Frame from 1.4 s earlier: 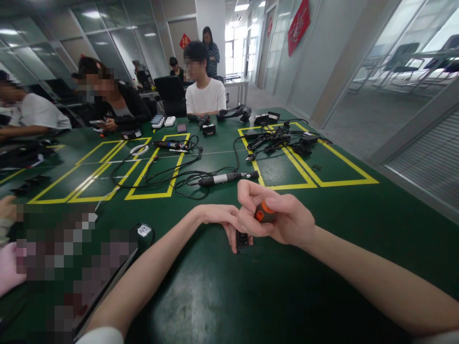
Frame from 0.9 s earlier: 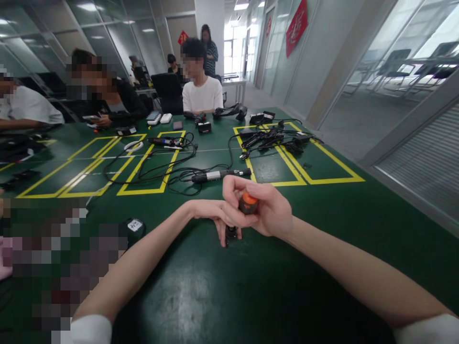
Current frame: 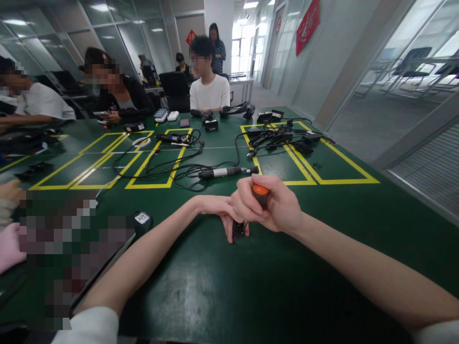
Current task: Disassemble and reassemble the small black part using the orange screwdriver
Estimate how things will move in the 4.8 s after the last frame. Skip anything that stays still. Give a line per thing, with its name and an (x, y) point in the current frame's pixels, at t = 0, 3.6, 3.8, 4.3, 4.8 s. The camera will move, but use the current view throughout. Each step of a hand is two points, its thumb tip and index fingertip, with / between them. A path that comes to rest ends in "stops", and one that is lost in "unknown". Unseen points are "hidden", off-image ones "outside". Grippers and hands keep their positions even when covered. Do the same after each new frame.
right hand: (248, 173)/(258, 211) (252, 182)/(257, 200) (254, 181)/(263, 212) (252, 178)/(262, 210) (253, 179)/(259, 200)

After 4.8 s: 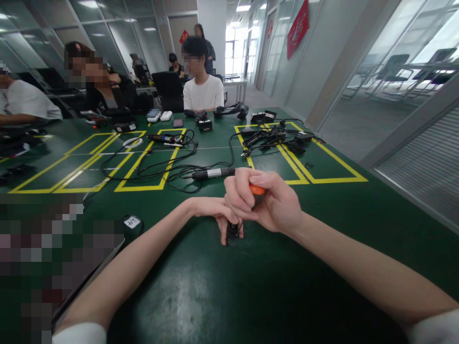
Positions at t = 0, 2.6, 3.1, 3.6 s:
orange and grey screwdriver: (257, 194) (257, 202) stops
right hand: (246, 180)/(251, 201) (250, 191)/(250, 200) (248, 188)/(246, 201) (254, 188)/(250, 207)

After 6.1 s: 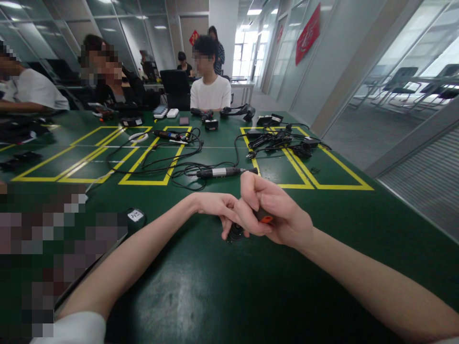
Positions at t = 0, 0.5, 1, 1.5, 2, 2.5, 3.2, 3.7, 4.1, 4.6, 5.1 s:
orange and grey screwdriver: (265, 217) (267, 199) (269, 203) (270, 198) (270, 196) (272, 206) (271, 196) (271, 200) stops
right hand: (255, 199)/(256, 208) (262, 179)/(261, 199) (266, 179)/(259, 213) (265, 176)/(265, 205) (267, 174)/(262, 201) (268, 187)/(259, 212) (256, 180)/(267, 208) (253, 177)/(268, 216) (256, 181)/(259, 204) (255, 178)/(258, 202) (258, 179)/(258, 197)

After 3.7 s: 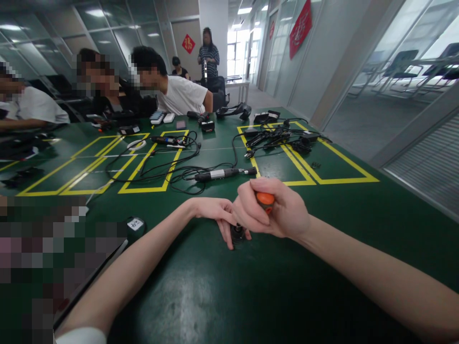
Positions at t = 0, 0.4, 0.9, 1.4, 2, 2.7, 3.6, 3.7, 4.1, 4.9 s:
orange and grey screwdriver: (265, 203) (262, 204) (261, 202) (261, 202) (260, 203) (265, 199) (261, 198) (263, 200) (261, 195) (259, 198)
right hand: (246, 180)/(264, 219) (249, 185)/(254, 208) (248, 181)/(253, 206) (250, 182)/(253, 201) (251, 181)/(252, 201) (250, 170)/(264, 214) (245, 173)/(258, 215) (252, 173)/(255, 210) (247, 172)/(253, 210) (249, 174)/(250, 209)

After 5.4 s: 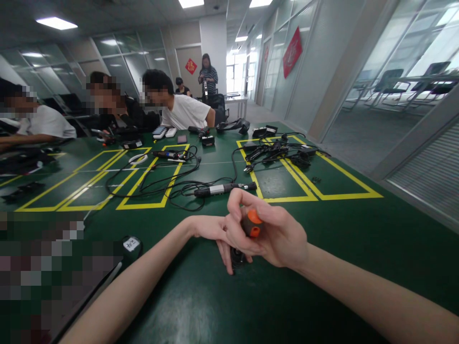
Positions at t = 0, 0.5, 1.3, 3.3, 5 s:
orange and grey screwdriver: (252, 222) (251, 220) (254, 222) (258, 226) (256, 231)
right hand: (251, 204)/(240, 223) (245, 203)/(244, 223) (245, 207)/(244, 219) (246, 193)/(252, 244) (251, 216)/(245, 228)

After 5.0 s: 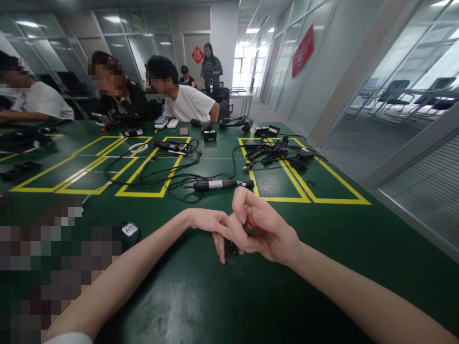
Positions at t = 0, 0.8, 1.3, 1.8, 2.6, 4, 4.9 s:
right hand: (249, 211)/(242, 222) (243, 206)/(238, 244) (247, 198)/(249, 240) (246, 192)/(249, 236) (244, 201)/(244, 216) (249, 196)/(242, 217) (249, 191)/(241, 229)

